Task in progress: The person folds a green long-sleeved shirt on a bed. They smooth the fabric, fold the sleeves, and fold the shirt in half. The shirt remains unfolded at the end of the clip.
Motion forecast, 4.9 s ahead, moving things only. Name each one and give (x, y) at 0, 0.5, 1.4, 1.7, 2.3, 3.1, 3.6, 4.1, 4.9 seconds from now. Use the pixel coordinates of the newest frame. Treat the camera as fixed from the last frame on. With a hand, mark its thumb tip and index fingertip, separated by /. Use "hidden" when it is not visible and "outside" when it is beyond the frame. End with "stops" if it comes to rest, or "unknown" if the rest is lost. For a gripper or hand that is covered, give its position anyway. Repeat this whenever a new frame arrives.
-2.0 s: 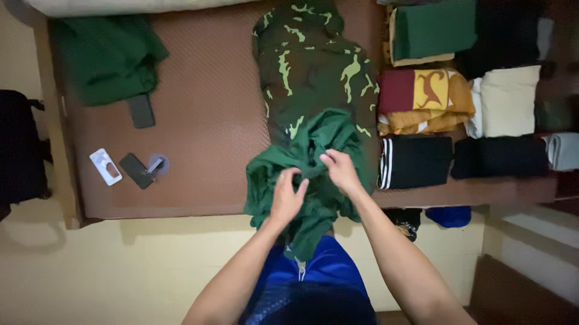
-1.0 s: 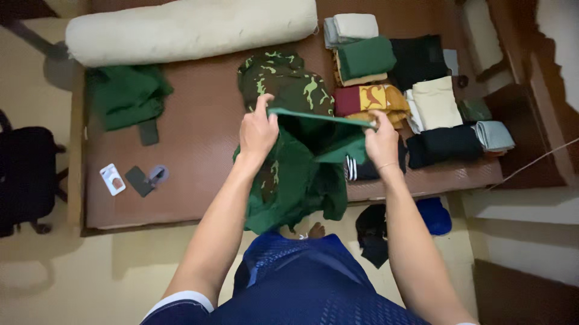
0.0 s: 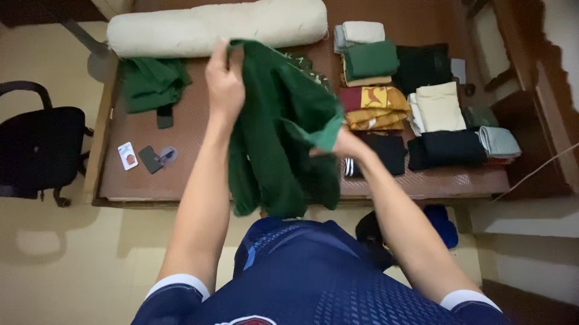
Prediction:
green long-sleeved shirt: (280, 135) (283, 136) (300, 155) (309, 155) (310, 149) stops
left hand: (235, 47)/(235, 39) (266, 78)/(255, 74) (289, 123)/(309, 128) (297, 145)/(318, 143) (334, 190)/(323, 158) (308, 181)/(314, 173) (303, 177)/(294, 170) (311, 178)/(304, 167) (312, 178)/(310, 164)
right hand: (315, 155)/(316, 134) (339, 118)/(327, 118) (335, 182)/(333, 158) (352, 161)/(338, 166) (342, 162)/(343, 153) (325, 168)/(328, 164) (319, 180)/(319, 178) stops

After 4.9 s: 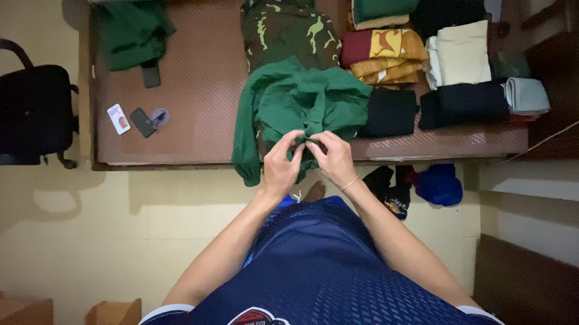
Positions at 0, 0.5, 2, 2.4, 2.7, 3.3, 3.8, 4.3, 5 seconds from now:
green long-sleeved shirt: (300, 110) (298, 112) (296, 114) (298, 113) (302, 101) (339, 118) (340, 106) (312, 104) (313, 112)
left hand: (303, 145)/(299, 130) (307, 149)/(297, 129) (300, 151)/(296, 138) (295, 144)/(295, 134) (296, 143)/(305, 139) (284, 180)/(288, 179) (266, 176)/(266, 174) (276, 156)/(280, 155) (265, 159)/(262, 155)
right hand: (309, 144)/(311, 138) (310, 147)/(309, 142) (306, 153)/(309, 149) (303, 167)/(297, 139) (319, 155)/(309, 138) (294, 151)/(294, 155) (277, 138)/(279, 138) (283, 103)/(273, 97) (287, 191)/(288, 140)

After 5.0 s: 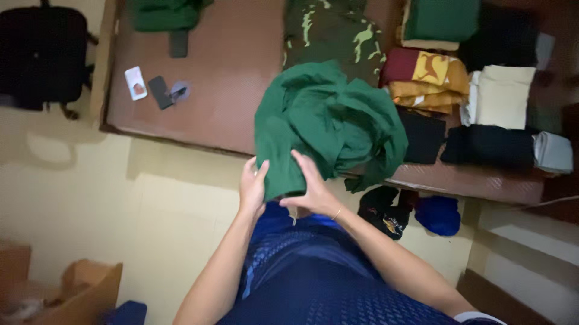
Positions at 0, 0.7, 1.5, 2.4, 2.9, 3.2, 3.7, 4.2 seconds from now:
green long-sleeved shirt: (326, 125) (332, 140) (336, 143) (336, 144) (337, 141) stops
left hand: (266, 163)/(263, 156) (306, 186)/(290, 167) (279, 196)/(283, 188) (276, 169)/(276, 168) (292, 177)/(291, 171) (297, 178)/(297, 181) (300, 178)/(301, 184) (306, 189)/(305, 181)
right hand: (283, 203)/(294, 151) (320, 169)/(306, 163) (314, 176)/(317, 170) (312, 183)/(311, 176) (311, 192)/(303, 184) (312, 194)/(300, 185) (310, 197)/(302, 186) (314, 186)/(312, 176)

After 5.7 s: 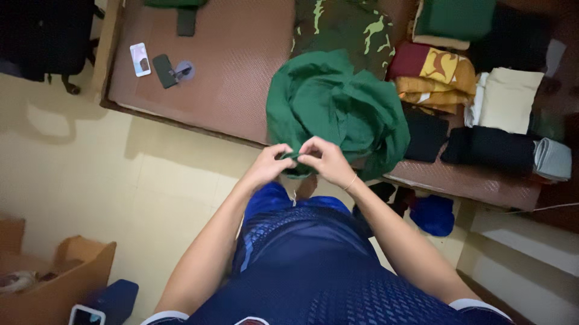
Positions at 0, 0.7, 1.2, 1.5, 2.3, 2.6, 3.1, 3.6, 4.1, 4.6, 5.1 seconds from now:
green long-sleeved shirt: (337, 113) (341, 104) (342, 108) (335, 118) (328, 78) (314, 67) outside (310, 95) (311, 98) (309, 107) (321, 86)
left hand: (292, 165)/(290, 163) (294, 106)/(290, 95) (322, 81)/(314, 70) (312, 100)/(313, 96) (283, 46)/(288, 38) (282, 12)/outside outside (239, 23)/(238, 16) (259, 75)/(262, 68) (273, 97)/(294, 58) (294, 44)/(292, 26)
right hand: (299, 158)/(302, 154) (366, 103)/(373, 100) (376, 93)/(379, 98) (367, 113)/(365, 125) (371, 67)/(382, 52) (381, 45)/(385, 35) outside (413, 45)/(416, 37) (372, 76)/(371, 76) (350, 97)/(333, 54) (371, 44)/(376, 28)

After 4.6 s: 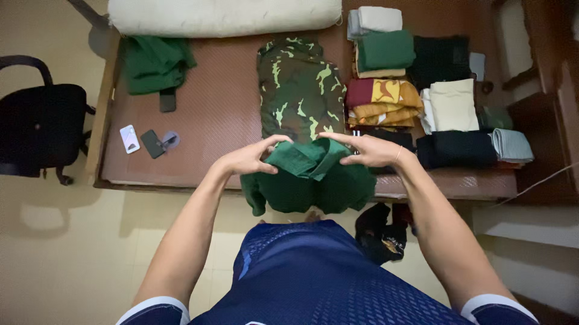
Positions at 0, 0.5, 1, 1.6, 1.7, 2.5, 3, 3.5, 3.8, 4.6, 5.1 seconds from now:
green long-sleeved shirt: (308, 178) (315, 160) (323, 137) (325, 105) (327, 100) (330, 97) (330, 86) (326, 109) (324, 112) (322, 134) (325, 139)
left hand: (275, 174)/(289, 141) (288, 131)/(285, 118) (288, 93)/(286, 79) (299, 63)/(302, 44) (301, 60)/(306, 46) (322, 52)/(318, 49) (306, 50)/(298, 54) (278, 107)/(264, 110) (251, 84)/(243, 79) (283, 174)/(280, 180) (271, 177)/(268, 188)
right hand: (341, 165)/(320, 135) (349, 123)/(350, 112) (356, 85)/(359, 81) (357, 60)/(353, 57) (358, 57)/(356, 56) (343, 54)/(342, 55) (348, 44)/(355, 38) (323, 115)/(332, 115) (329, 121)/(330, 120) (359, 174)/(364, 182) (370, 183)/(371, 189)

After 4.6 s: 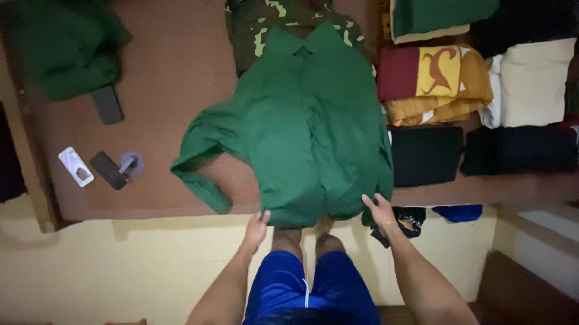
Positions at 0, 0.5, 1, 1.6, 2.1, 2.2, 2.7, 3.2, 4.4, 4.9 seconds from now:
green long-sleeved shirt: (309, 134) (314, 162) (316, 172) (314, 144) (320, 132) (315, 133) (330, 131) (323, 133) (334, 131) (338, 128)
left hand: (267, 211)/(266, 211) (252, 233)/(253, 236) (250, 252)/(245, 257) (299, 245)/(296, 239) (378, 196)/(372, 179) (387, 187)/(382, 167) (380, 190)/(373, 174) (369, 181)/(364, 171) (276, 82)/(270, 74) (292, 181)/(278, 160)
right hand: (363, 194)/(370, 195) (379, 223)/(379, 219) (388, 232)/(387, 229) (393, 208)/(395, 206) (409, 174)/(409, 176) (429, 172)/(426, 166) (469, 162)/(469, 161) (455, 129)/(467, 119) (370, 67)/(382, 62) (346, 174)/(358, 153)

